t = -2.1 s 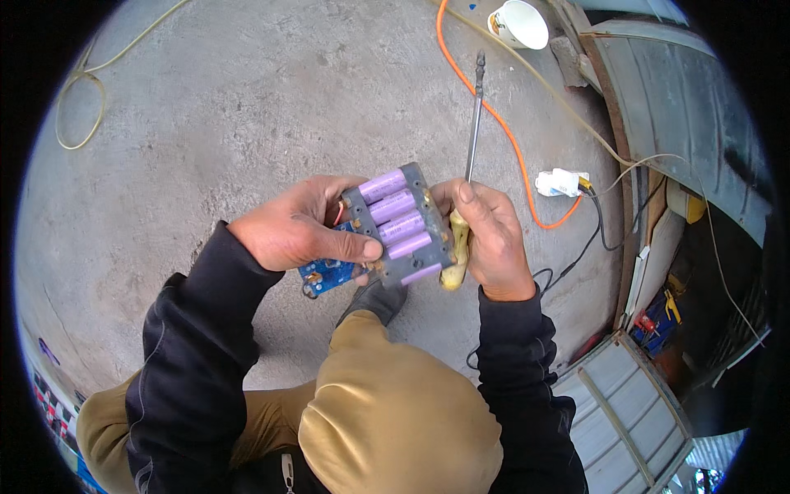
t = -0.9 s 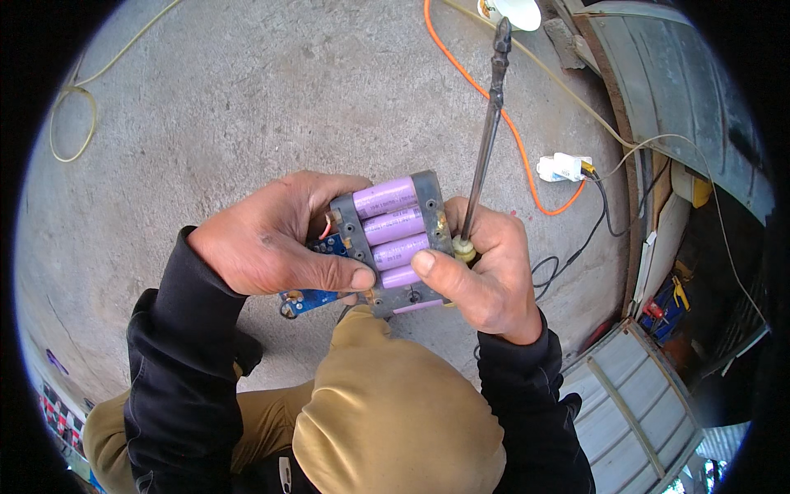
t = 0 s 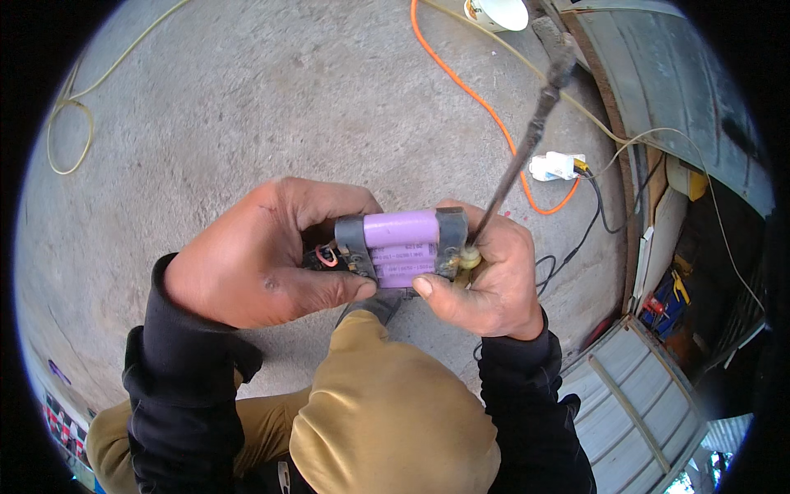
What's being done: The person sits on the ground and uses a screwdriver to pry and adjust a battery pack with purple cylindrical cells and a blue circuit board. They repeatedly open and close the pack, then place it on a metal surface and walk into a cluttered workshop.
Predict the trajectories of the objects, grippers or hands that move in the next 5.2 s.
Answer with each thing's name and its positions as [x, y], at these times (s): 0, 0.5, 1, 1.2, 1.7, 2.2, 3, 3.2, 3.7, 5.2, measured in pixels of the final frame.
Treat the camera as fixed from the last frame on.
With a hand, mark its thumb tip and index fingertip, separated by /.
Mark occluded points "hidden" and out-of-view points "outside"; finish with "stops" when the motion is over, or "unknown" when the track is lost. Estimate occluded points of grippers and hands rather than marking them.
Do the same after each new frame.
purple battery pack with blue circuit board: [402, 249] [436, 204] [421, 188] [426, 188] [382, 226] [397, 279] [396, 304] [395, 305] [422, 268] hidden
yellow-handled screwdriver: [500, 198] [565, 193] [553, 211] [553, 218] [512, 221] [484, 186] [443, 225] [443, 228] [562, 222] hidden
left hand: [370, 292]/[381, 264] [351, 224]/[405, 175] [341, 227]/[396, 176] [303, 157]/[306, 60] [348, 165]/[344, 201] [389, 207]/[373, 249] [378, 237]/[361, 279] [381, 242]/[362, 278] [413, 333]/[384, 248] unknown
right hand: [418, 292]/[420, 242] [455, 213]/[480, 164] [491, 253]/[444, 234] [480, 256]/[449, 232] [433, 269]/[423, 259] [431, 217]/[425, 242] [413, 249]/[426, 268] [414, 252]/[425, 270] [440, 300]/[444, 243] unknown

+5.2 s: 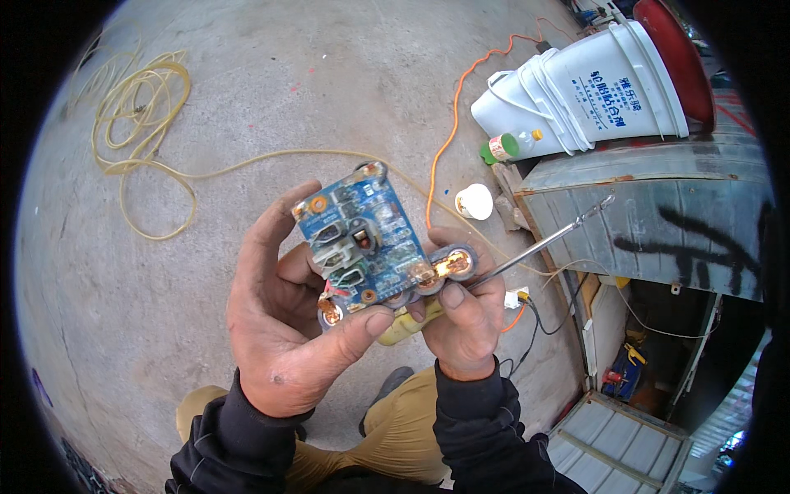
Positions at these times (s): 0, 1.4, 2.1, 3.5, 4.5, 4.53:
purple battery pack with blue circuit board: [385, 278] [407, 265] [407, 263] [450, 263] [445, 257] [445, 257]
yellow-handled screwdriver: [500, 269] [500, 293] [505, 301] [514, 301] [533, 323] [533, 322]
left hand: [389, 315]/[302, 188] [425, 301]/[427, 261] [415, 288]/[423, 273] [367, 286]/[401, 258] [399, 287]/[387, 261] [401, 292]/[386, 262]
right hand: [450, 290]/[434, 228] [460, 292]/[428, 264] [471, 297]/[424, 284] [524, 290]/[468, 269] [508, 291]/[474, 269] [504, 288]/[472, 264]

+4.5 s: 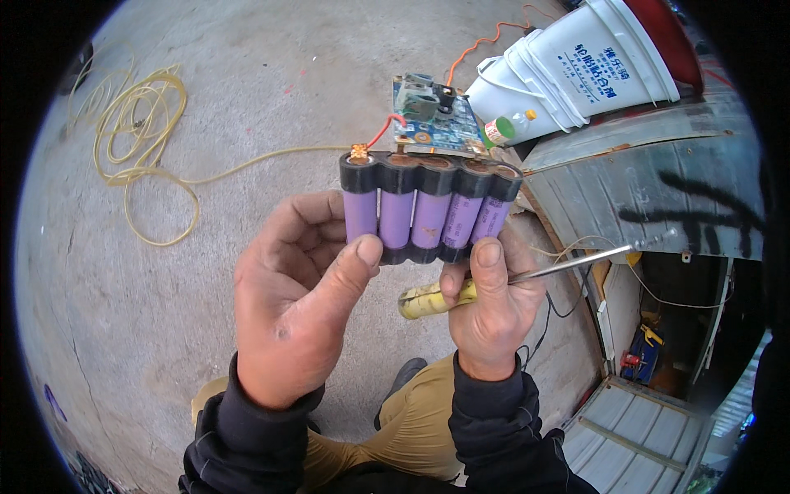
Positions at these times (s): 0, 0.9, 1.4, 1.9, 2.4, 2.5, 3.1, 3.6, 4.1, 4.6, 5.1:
purple battery pack with blue circuit board: [427, 210] [500, 279] [504, 283] [504, 285] [505, 283] [505, 282] [506, 283] [457, 223] [395, 232] [338, 221] [347, 233]
yellow-handled screwdriver: [531, 275] [560, 225] [569, 231] [570, 235] [570, 234] [570, 233] [571, 235] [531, 270] [495, 268] [450, 251] [456, 266]
left hand: [380, 243]/[368, 220] [444, 358]/[453, 331] [447, 349]/[466, 345] [452, 350]/[490, 349] [456, 344]/[478, 343] [456, 346]/[477, 341] [448, 340]/[473, 341] [409, 274]/[391, 207] [337, 217]/[355, 200] [271, 199]/[318, 186] [266, 215]/[321, 199]
right hand: [493, 239]/[461, 222] [553, 239]/[483, 179] [553, 244]/[487, 179] [564, 254]/[497, 181] [555, 252]/[490, 180] [555, 252]/[491, 181] [564, 258]/[492, 183] [500, 248]/[489, 204] [440, 247]/[431, 243] [382, 248]/[381, 250] [389, 254]/[380, 262]

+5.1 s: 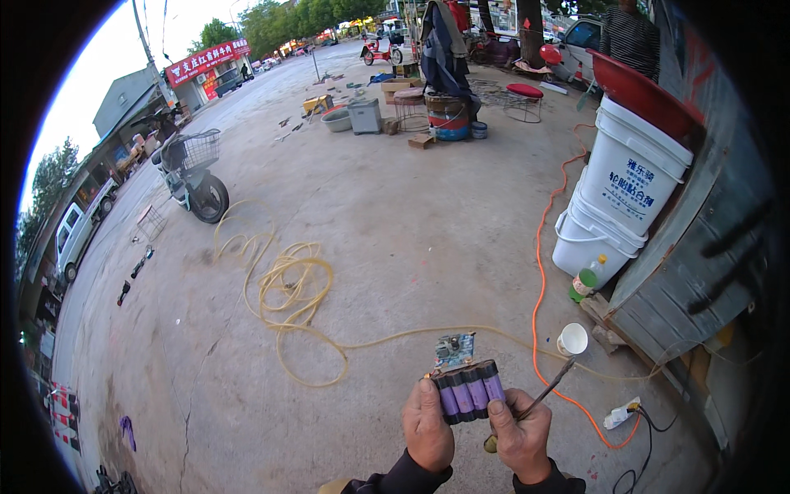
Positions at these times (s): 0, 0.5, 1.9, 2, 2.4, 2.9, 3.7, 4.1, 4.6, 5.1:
purple battery pack with blue circuit board: [467, 393] [466, 395] [499, 401] [499, 401] [501, 401] [495, 398] [497, 396] [491, 386] [499, 400] [506, 407]
yellow-handled screwdriver: [532, 406] [526, 413] [557, 395] [556, 394] [564, 403] [557, 397] [552, 387] [561, 399] [568, 399] [579, 399]
left hand: [421, 382]/[452, 374] [416, 378]/[455, 371] [514, 413]/[497, 389] [515, 414]/[496, 389] [516, 412]/[502, 388] [504, 400]/[495, 390] [498, 389]/[496, 394] [456, 373]/[487, 381] [497, 406]/[471, 360] [497, 420]/[490, 407]
right hand: [490, 403]/[487, 409] [484, 410]/[487, 413] [541, 380]/[512, 394] [542, 376]/[510, 391] [542, 381]/[517, 391] [532, 384]/[515, 399] [540, 370]/[510, 398] [524, 396]/[514, 378] [515, 409]/[517, 385] [519, 417]/[519, 384]

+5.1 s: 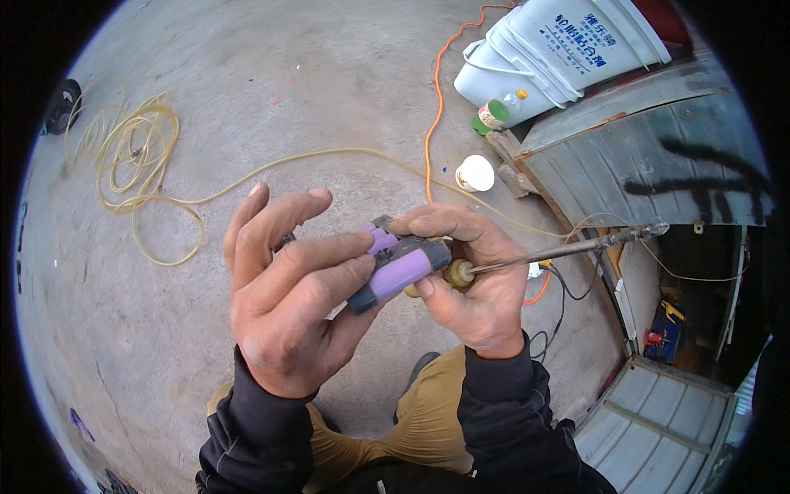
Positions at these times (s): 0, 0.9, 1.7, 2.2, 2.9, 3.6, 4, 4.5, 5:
purple battery pack with blue circuit board: [393, 266] [392, 254] [388, 254] [333, 230] [369, 228] [360, 241] [365, 244] [345, 301] [317, 286]
yellow-handled screwdriver: [518, 261] [531, 279] [526, 277] [508, 248] [490, 247] [496, 245] [504, 246] [440, 264] [346, 286]
left hand: [380, 287]/[362, 269] [379, 302]/[372, 287] [373, 302]/[375, 299] [283, 215]/[286, 212] [277, 209]/[317, 205] [357, 255]/[347, 224] [357, 254]/[346, 244] [326, 211]/[335, 259] [308, 197]/[313, 243]
right hand: [416, 281]/[413, 224] [438, 279]/[445, 234] [430, 269]/[442, 214] [423, 265]/[418, 213] [444, 231]/[411, 227] [447, 240]/[417, 216] [416, 255]/[421, 234] [353, 328]/[379, 291] [325, 309]/[363, 300]

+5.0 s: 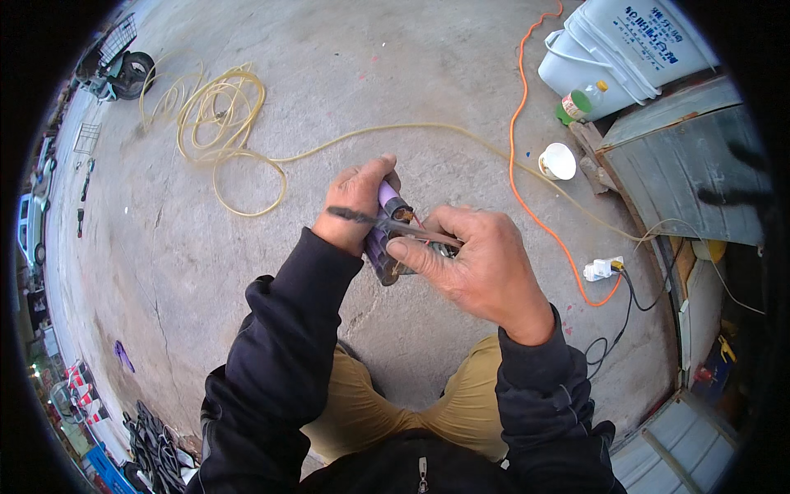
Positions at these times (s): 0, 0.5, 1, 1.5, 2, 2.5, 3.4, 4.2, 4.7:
purple battery pack with blue circuit board: [391, 232] [369, 221] [358, 213] [356, 214] [383, 235] [380, 242] [397, 224] [396, 226] [399, 232]
yellow-handled screwdriver: [420, 233] [402, 278] [396, 300] [412, 291] [402, 290] [399, 315] [403, 237] [399, 261] [402, 270]
left hand: [392, 151]/[393, 195] [372, 134]/[385, 192] [340, 122]/[356, 177] [332, 118]/[357, 177] [354, 140]/[377, 206] [342, 137]/[374, 203] [402, 141]/[389, 195] [393, 145]/[395, 195] [396, 150]/[401, 199]
right hand: [396, 250]/[434, 251] [374, 249]/[404, 259] [386, 248]/[404, 263] [386, 252]/[409, 252] [377, 257]/[409, 250] [377, 263]/[407, 256] [386, 235]/[422, 239] [384, 240]/[418, 249] [389, 248]/[423, 255]

